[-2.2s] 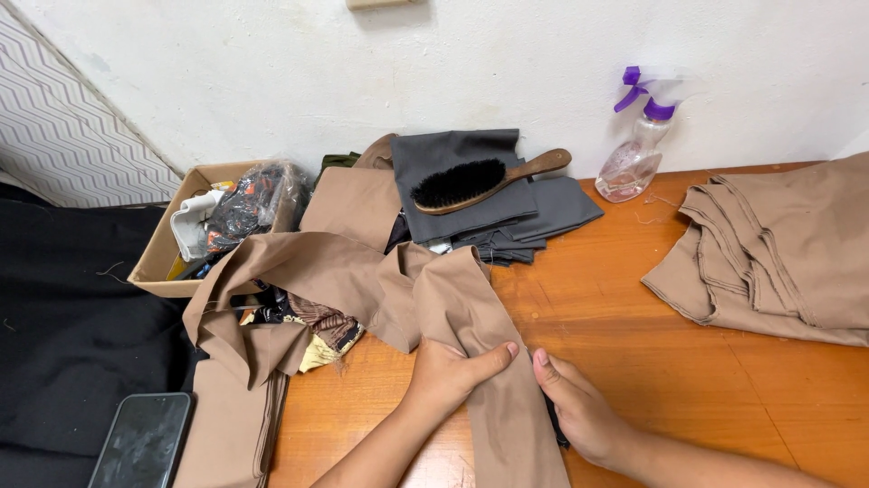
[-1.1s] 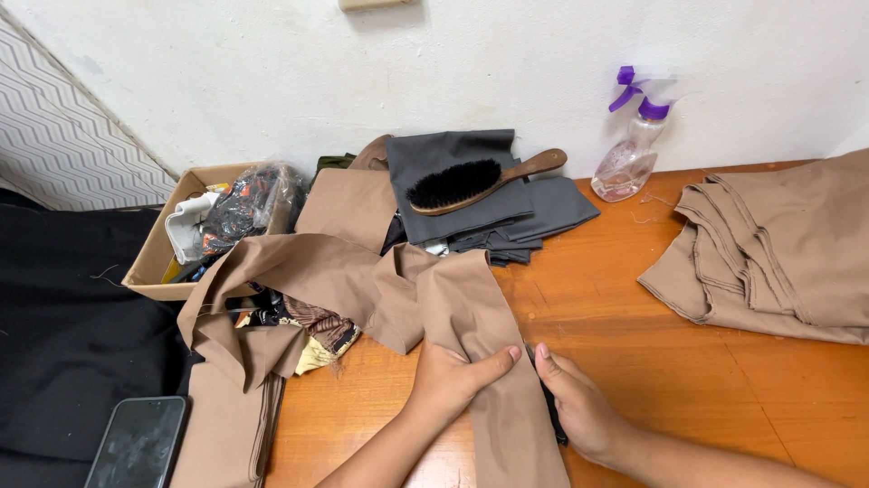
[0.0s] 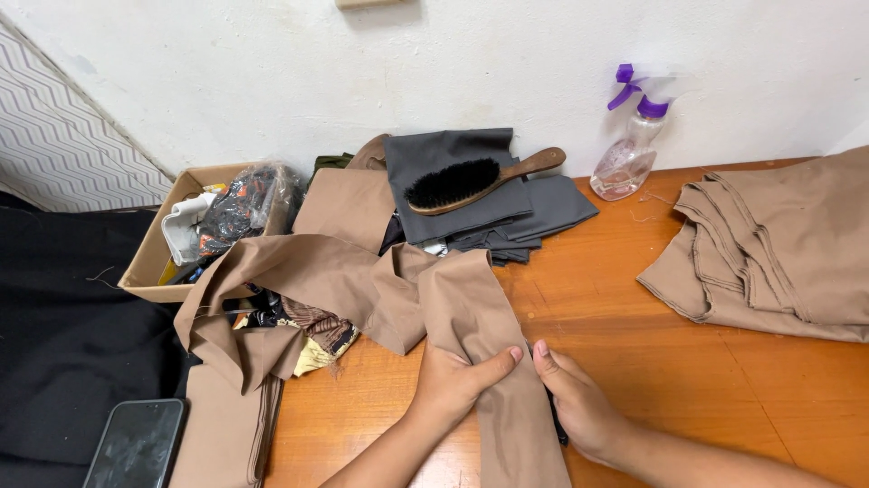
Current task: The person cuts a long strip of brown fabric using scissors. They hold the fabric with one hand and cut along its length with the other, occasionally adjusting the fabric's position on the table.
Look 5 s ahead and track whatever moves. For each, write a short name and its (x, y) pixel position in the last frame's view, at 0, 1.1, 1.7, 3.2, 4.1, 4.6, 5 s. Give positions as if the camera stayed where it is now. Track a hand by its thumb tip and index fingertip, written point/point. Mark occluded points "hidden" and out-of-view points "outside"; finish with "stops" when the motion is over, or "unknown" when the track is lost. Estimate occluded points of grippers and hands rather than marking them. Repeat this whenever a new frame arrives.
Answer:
right hand: (538, 341)/(493, 359) (534, 337)/(493, 366) (536, 337)/(496, 360) (537, 333)/(490, 344) stops

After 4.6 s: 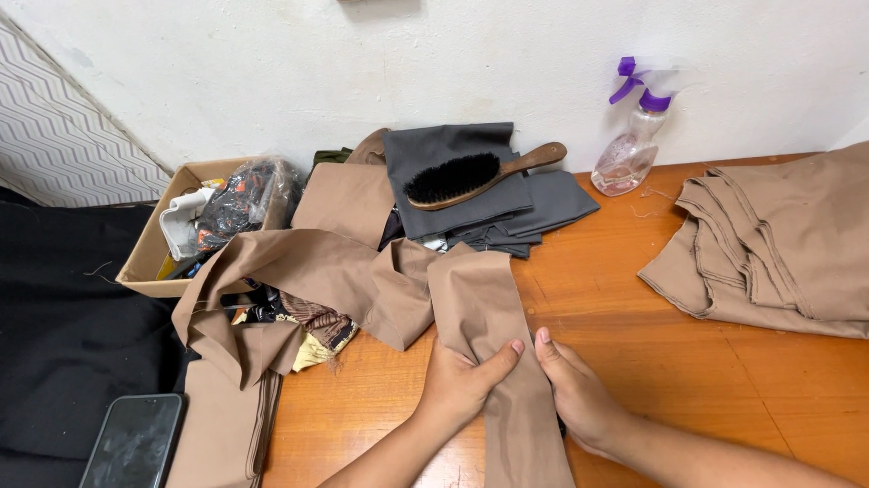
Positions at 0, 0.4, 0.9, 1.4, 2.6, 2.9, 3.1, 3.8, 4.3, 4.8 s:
long brown fabric strip: (402, 285) (402, 286) (403, 285) (403, 285) (405, 283) (407, 282) (415, 279) (341, 250) (292, 279) (283, 226)
black thread snips: (561, 424) (561, 424) (560, 416) hidden (545, 350) (547, 360) (545, 354) (543, 390) (561, 421) (559, 412)
left hand: (518, 342)/(513, 322) (519, 342)/(516, 319) (519, 341)/(514, 317) (523, 347)/(520, 327) (488, 321)/(498, 318) (455, 326)/(490, 305) (444, 326)/(480, 287) (345, 262)/(280, 208) (233, 250)/(219, 230) (179, 146)/(138, 104)
right hand: (541, 329)/(492, 344) (539, 330)/(491, 339) (541, 327)/(493, 337) (542, 326)/(494, 336) (517, 354)/(496, 334) (518, 369)/(498, 351) (521, 374)/(500, 351) (531, 426)/(538, 418) (571, 461)/(572, 436) (572, 448)/(564, 418)

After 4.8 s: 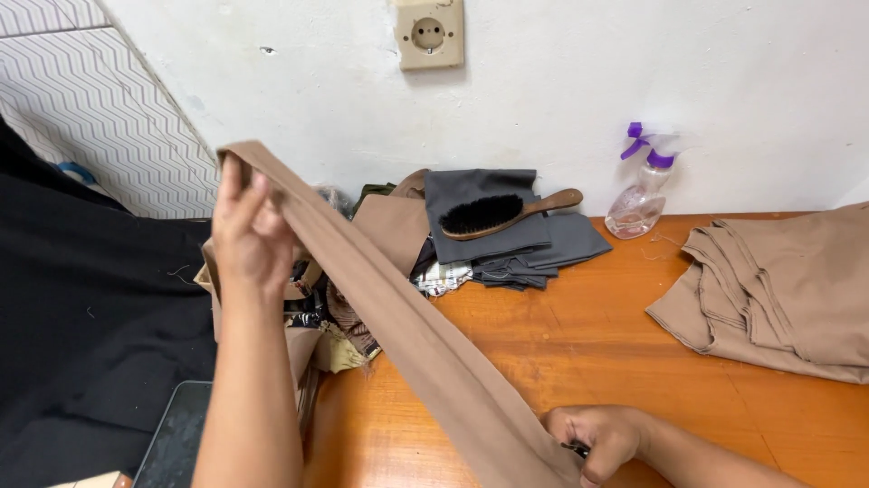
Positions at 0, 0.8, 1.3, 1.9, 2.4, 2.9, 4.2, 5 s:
long brown fabric strip: (339, 251) (464, 238) (447, 305) (432, 364) (423, 410) (407, 411) (407, 366) (403, 358)
black thread snips: (577, 449) (584, 450) outside outside outside hidden (645, 486) outside
left hand: (267, 180)/(235, 143) outside unknown
right hand: (590, 486)/(582, 456) (570, 454)/(572, 451) unknown

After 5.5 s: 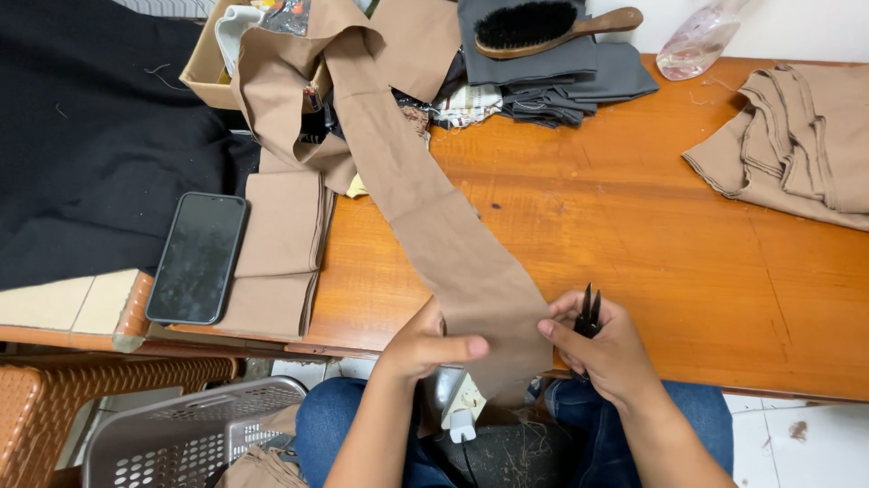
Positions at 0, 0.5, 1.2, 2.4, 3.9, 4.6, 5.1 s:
long brown fabric strip: (401, 176) (402, 178) (401, 179) (397, 153) stops
black thread snips: (588, 316) (583, 332) (565, 352) (551, 308) (562, 342) stops
left hand: (483, 347)/(496, 290) (474, 298)/(491, 283) (437, 277)/(459, 259) (511, 301)/(511, 256) (531, 284)/(402, 225) stops
right hand: (542, 325)/(552, 320) (541, 340)/(535, 336) (519, 363)/(527, 361) (573, 279)/(527, 280) (568, 291)/(505, 290) (567, 288)/(505, 296) (565, 288)/(511, 314)

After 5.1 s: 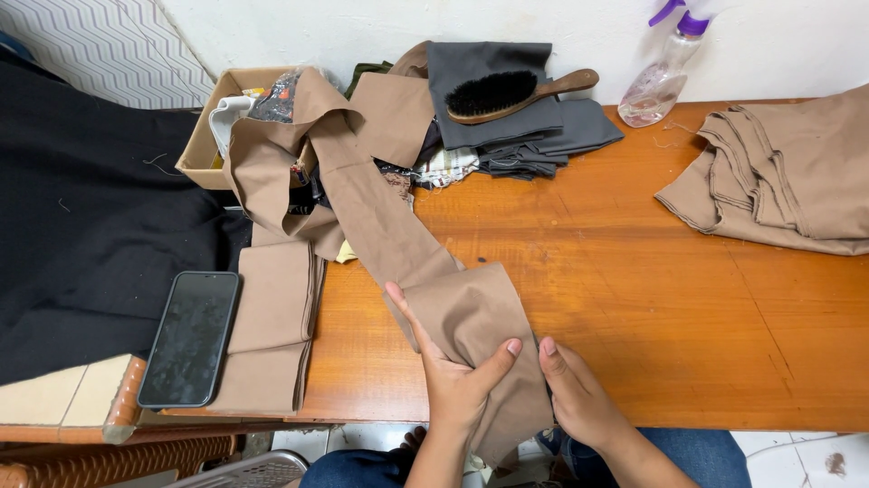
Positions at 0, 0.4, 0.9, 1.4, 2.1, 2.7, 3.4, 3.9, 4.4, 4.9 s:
left hand: (513, 335)/(388, 287) (515, 337)/(390, 286) (518, 337)/(392, 285) (520, 339)/(395, 287) (519, 339)/(394, 286) (523, 344)/(398, 287) (523, 345)/(399, 287) (523, 344)/(409, 288) (526, 347)/(411, 287) (528, 345)/(403, 290)
right hand: (545, 338)/(498, 367) (545, 336)/(502, 372) (549, 336)/(497, 337) (548, 334)/(493, 342) (547, 335)/(498, 355) (550, 333)/(496, 339) (551, 332)/(496, 342) (554, 329)/(499, 331) (554, 329)/(494, 343) (553, 328)/(497, 340)

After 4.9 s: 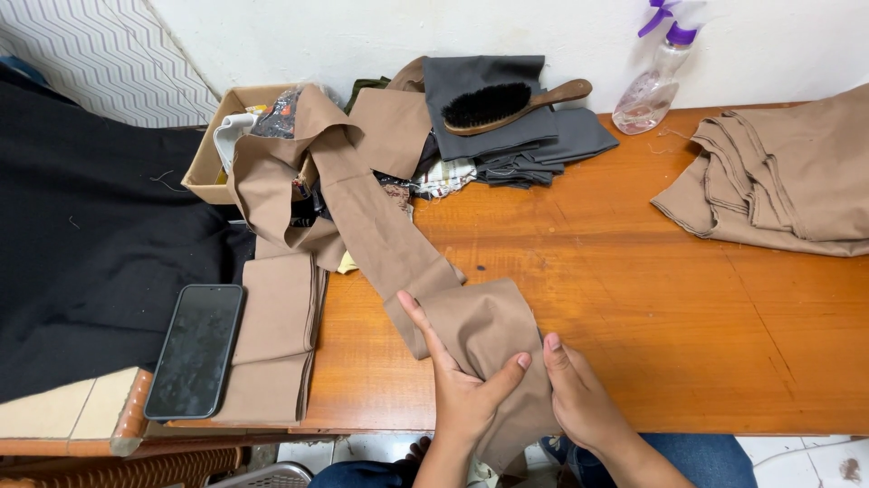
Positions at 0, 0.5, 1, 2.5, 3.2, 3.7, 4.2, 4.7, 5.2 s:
long brown fabric strip: (373, 229) (375, 228) (375, 229) (374, 227) (375, 226) (377, 225) (381, 230) (328, 265) (350, 238)
black thread snips: hidden hidden (554, 379) (556, 371) (557, 369) (555, 368) (549, 362) (531, 383) (539, 382)
left hand: (524, 350)/(400, 298) (523, 353)/(410, 296) (527, 356)/(413, 295) (531, 359)/(421, 291) (534, 362)/(425, 291) (535, 362)/(428, 291) (431, 363)/(458, 309) (292, 302)/(193, 276) (321, 210)/(239, 186)
right hand: (548, 333)/(494, 345) (550, 333)/(495, 341) (554, 331)/(498, 342) (562, 328)/(509, 331) (564, 324)/(505, 331) (561, 324)/(506, 328) (519, 372)/(521, 370) (499, 398)/(517, 405) (509, 396)/(484, 380)

